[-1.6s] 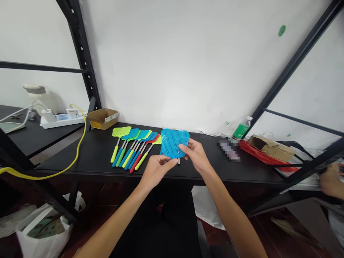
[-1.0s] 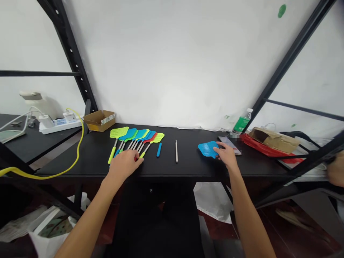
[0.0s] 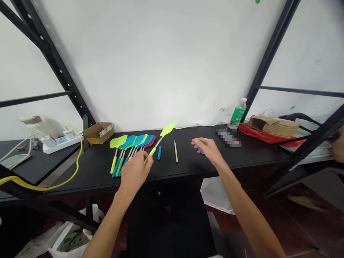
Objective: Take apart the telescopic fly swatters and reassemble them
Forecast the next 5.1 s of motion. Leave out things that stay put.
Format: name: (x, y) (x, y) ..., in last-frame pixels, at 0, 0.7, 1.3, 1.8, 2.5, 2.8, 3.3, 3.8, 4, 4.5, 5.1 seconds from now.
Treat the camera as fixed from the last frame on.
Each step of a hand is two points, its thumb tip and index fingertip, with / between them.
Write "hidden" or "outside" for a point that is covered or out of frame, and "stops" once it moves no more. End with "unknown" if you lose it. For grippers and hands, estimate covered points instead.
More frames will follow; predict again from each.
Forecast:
lime swatter head: (168, 129) (214, 134) (260, 122) (230, 118) (219, 118) (175, 132) (157, 143) (152, 144) (151, 141) (113, 130) (106, 132)
lime handle grip: (151, 153) (191, 167) (201, 173) (155, 145) (157, 151) stops
metal telescopic rod: (159, 142) (198, 155) (229, 150) (216, 153) (209, 153) (207, 179) (197, 198) (192, 203) (187, 199) (181, 153) (166, 150)
left hand: (150, 157)/(148, 161) (191, 171)/(186, 185) (194, 176)/(194, 189) (153, 151)/(152, 150) (157, 151)/(155, 148) (169, 158)/(173, 156) (165, 162)/(172, 163) (165, 162)/(170, 162) (159, 154)/(160, 158) (130, 143)/(129, 145) (128, 147)/(127, 146)
right hand: (194, 141)/(192, 142) (203, 132)/(199, 142) (251, 120)/(246, 125) (220, 126)/(218, 128) (210, 129)/(205, 133) (183, 147)/(184, 159) (171, 160)/(176, 169) (168, 163)/(172, 176) (164, 165)/(168, 177) (179, 142)/(180, 134) (179, 142)/(177, 138)

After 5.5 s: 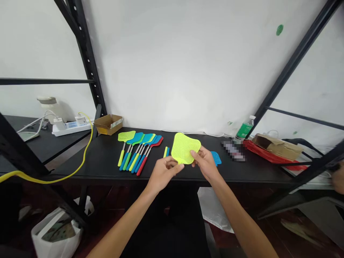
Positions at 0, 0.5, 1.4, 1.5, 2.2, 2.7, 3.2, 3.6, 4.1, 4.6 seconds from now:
lime swatter head: (185, 148) (226, 149) (219, 157) stops
metal telescopic rod: (182, 154) (182, 154) (182, 154) (182, 154) (182, 154) (182, 154) (182, 154) (171, 150) (175, 149) (179, 148)
metal telescopic rod: (183, 151) (183, 151) (183, 151) (183, 151) (183, 151) (183, 151) (183, 151) (186, 148) (186, 148) (189, 148)
red swatter head: (159, 142) (159, 142) (171, 136) (177, 133) (223, 141) (227, 133) (223, 134) (216, 134) (211, 135) (204, 136)
red handle grip: (142, 166) (142, 166) (152, 154) (157, 152) (199, 174) (157, 144) (161, 152) stops
metal telescopic rod: (148, 151) (148, 151) (158, 147) (164, 144) (208, 160) (212, 166) (210, 169) (206, 169) (205, 171) (206, 180)
left hand: (183, 164)/(181, 159) (147, 159)/(141, 160) (154, 155)/(150, 157) (159, 155)/(155, 154) (203, 176)/(198, 187) (163, 151)/(160, 143) (177, 165)/(175, 160) (180, 166)/(179, 161) (185, 166)/(184, 163) (190, 163)/(190, 157)
right hand: (194, 151)/(191, 146) (229, 149)/(233, 145) (222, 148)/(220, 145) (218, 146)/(215, 144) (214, 141)/(208, 149) (219, 142)/(219, 144) (213, 144)/(213, 145) (210, 144)/(206, 146) (206, 145)/(201, 148) (199, 149)/(198, 156)

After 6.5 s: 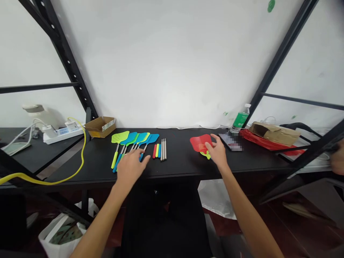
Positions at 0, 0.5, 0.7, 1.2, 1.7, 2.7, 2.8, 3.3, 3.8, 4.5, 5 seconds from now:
red swatter head: (200, 143) (205, 149) stops
blue swatter head: (153, 138) (153, 138) (164, 134) (212, 141) (221, 135) (222, 124) (218, 124) (165, 137) (163, 137) (124, 125) (161, 148)
blue handle grip: (142, 156) (139, 155) (148, 150) (186, 169) (194, 167) (153, 150) stops
metal telescopic rod: (145, 148) (143, 147) (154, 144) (195, 157) (203, 152) (203, 158) (201, 158) (191, 203) (185, 195) (173, 148) (170, 148)
left hand: (148, 156)/(144, 153) (138, 157)/(133, 161) (144, 155)/(141, 156) (184, 175)/(177, 182) (189, 167)/(183, 185) (153, 155)/(151, 150) (153, 155)/(151, 150) (169, 153)/(182, 161) (168, 152)/(171, 159) (137, 139)/(137, 142) (172, 160)/(171, 163)
right hand: (205, 143)/(210, 135) (211, 146)/(211, 145) (203, 142)/(201, 142) (196, 143)/(196, 147) (210, 133)/(205, 142) (209, 136)/(208, 136) (207, 136)/(206, 136) (174, 156)/(177, 166) (169, 160)/(171, 172) (172, 146)/(174, 135) (183, 145)/(182, 143)

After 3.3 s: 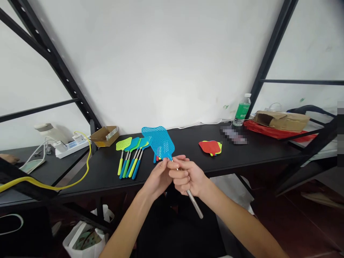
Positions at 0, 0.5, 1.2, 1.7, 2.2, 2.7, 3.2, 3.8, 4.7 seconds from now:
blue swatter head: (159, 141) (158, 142) (124, 133) (174, 147) (215, 147) (212, 148) stops
metal telescopic rod: (195, 203) (188, 195) (175, 149) (172, 149) (169, 150) stops
blue swatter head: (145, 142) (145, 142) (145, 142) (145, 142) (145, 142) (157, 139) (203, 137) (219, 128) (208, 118)
blue handle grip: (136, 169) (136, 169) (136, 169) (136, 169) (136, 169) (145, 157) (186, 165) (195, 168) (152, 154)
metal telescopic rod: (141, 153) (141, 153) (141, 153) (141, 153) (141, 153) (149, 150) (194, 153) (204, 150) (207, 154)
left hand: (167, 156)/(182, 161) (167, 154)/(171, 161) (135, 146)/(136, 149) (172, 162)/(172, 165) (141, 166)/(134, 169) (143, 161)/(139, 164) (185, 171)/(182, 170) (190, 169)/(189, 186) (152, 160)/(151, 154)
right hand: (173, 157)/(178, 167) (168, 163)/(172, 174) (174, 147)/(176, 135) (182, 146)/(181, 143) (220, 144)/(221, 140) (213, 137)/(212, 135) (191, 145)/(192, 147) (208, 129)/(205, 142) (206, 131)/(204, 134)

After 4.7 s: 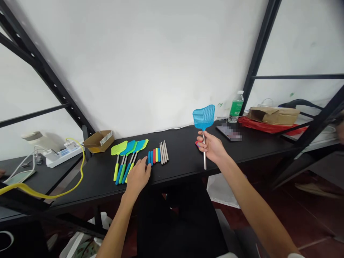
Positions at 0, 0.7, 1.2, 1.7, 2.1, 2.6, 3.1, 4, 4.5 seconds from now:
blue swatter head: (204, 117) (153, 147) (129, 139) (128, 141) (155, 150) (208, 144) (196, 146) (189, 146) (189, 146)
metal telescopic rod: (205, 153) (192, 203) (185, 195) (176, 149) (173, 150) (169, 151) stops
lime swatter head: (145, 143) (145, 143) (145, 143) (145, 143) (145, 143) (145, 143) (145, 143) (154, 135) (203, 129)
lime handle grip: (130, 172) (130, 172) (130, 172) (130, 172) (130, 172) (130, 172) (130, 172) (139, 158) (173, 162)
metal telescopic rod: (135, 157) (135, 157) (135, 157) (135, 157) (135, 157) (135, 157) (135, 157) (144, 149) (186, 146)
left hand: (150, 163)/(148, 157) (166, 163)/(174, 171) (142, 153)/(145, 154) (146, 155)/(148, 158) (162, 161)/(163, 166) (145, 165)/(142, 161) (139, 167)/(135, 165) (139, 160)/(137, 161) (172, 168)/(170, 170)
right hand: (202, 131)/(201, 133) (167, 165)/(174, 173) (164, 167)/(169, 178) (174, 147)/(171, 139) (173, 141)/(168, 141) (215, 138)/(214, 135) (201, 146)/(201, 143) (188, 142)/(186, 142) (186, 142)/(183, 147)

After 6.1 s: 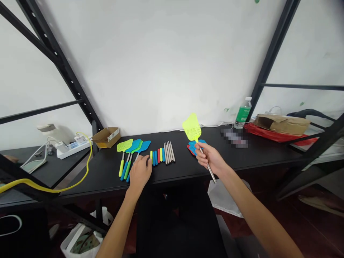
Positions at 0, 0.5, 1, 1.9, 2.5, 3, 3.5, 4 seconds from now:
lime swatter head: (192, 127) (159, 150) (162, 146) (124, 136) (173, 149) (189, 149) (200, 149) (197, 148)
metal telescopic rod: (209, 168) (199, 201) (195, 204) (180, 152) (177, 152) stops
blue fly swatter: (139, 153) (139, 153) (139, 153) (139, 153) (139, 153) (139, 153) (137, 156) (165, 144)
left hand: (149, 159)/(150, 156) (170, 163)/(179, 160) (173, 162)/(176, 167) (140, 149)/(139, 152) (175, 164)/(175, 165) (138, 164)/(133, 163) (134, 163)/(131, 166) (156, 158)/(154, 155)
right hand: (197, 143)/(198, 148) (175, 166)/(180, 173) (176, 168)/(179, 178) (176, 148)/(176, 139) (176, 156)/(177, 143) unknown

